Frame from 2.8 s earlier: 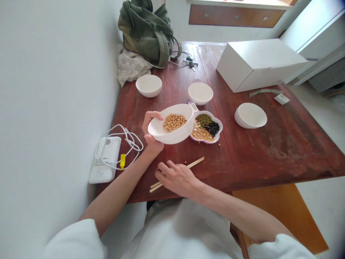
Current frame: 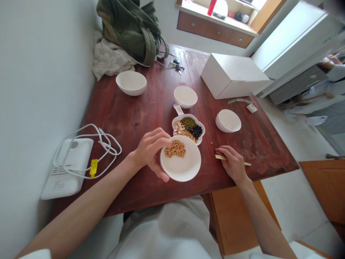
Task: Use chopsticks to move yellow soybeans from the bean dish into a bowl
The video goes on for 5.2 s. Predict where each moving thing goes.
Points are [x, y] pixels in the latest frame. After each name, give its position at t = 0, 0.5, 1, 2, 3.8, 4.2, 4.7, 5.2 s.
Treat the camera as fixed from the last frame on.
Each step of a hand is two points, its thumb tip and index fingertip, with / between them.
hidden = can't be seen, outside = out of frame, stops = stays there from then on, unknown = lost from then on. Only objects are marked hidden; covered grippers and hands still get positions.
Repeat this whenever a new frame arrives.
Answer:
white bowl with yellow soybeans: [181, 158] [186, 170] [185, 171] [184, 173] [189, 169] [192, 166] [193, 164] [191, 164]
pair of wooden chopsticks: [233, 160] [220, 173] [229, 155] [211, 160] [249, 156] [225, 124] [215, 130] [216, 126]
left hand: [169, 187]/[171, 149] [176, 197]/[178, 160] [177, 194]/[174, 162] [176, 195]/[171, 164] [180, 189]/[178, 160] [181, 186]/[180, 158] [182, 183]/[181, 155] [181, 186]/[180, 155]
right hand: [220, 153]/[215, 151] [207, 163]/[204, 159] [213, 146]/[211, 142] [196, 157]/[188, 151] [220, 150]/[213, 147] [246, 108]/[226, 126] [226, 112]/[216, 131] [231, 110]/[217, 128]

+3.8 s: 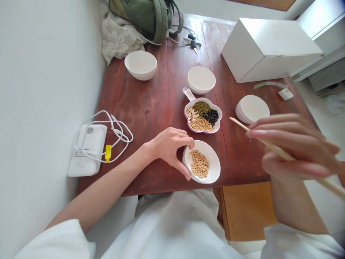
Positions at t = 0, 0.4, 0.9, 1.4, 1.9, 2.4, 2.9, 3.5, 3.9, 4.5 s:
pair of wooden chopsticks: [286, 156] [252, 113] [236, 120] [238, 115] [229, 120] [235, 117] [241, 118] [234, 121] [227, 117] [225, 121]
left hand: [191, 182]/[189, 151] [192, 178]/[192, 149] [193, 176]/[193, 147] [192, 179]/[192, 146] [184, 184]/[186, 148] [186, 181]/[187, 148] [189, 180]/[189, 147] [190, 178]/[188, 148] [191, 175]/[188, 148] [193, 174]/[189, 147]
right hand: [245, 146]/[233, 140] [288, 91]/[252, 116] [255, 98]/[237, 122] [262, 96]/[239, 118] [248, 98]/[233, 121] [253, 100]/[236, 120] [262, 98]/[243, 119] [254, 99]/[237, 121] [246, 104]/[227, 119] [239, 108]/[223, 123]

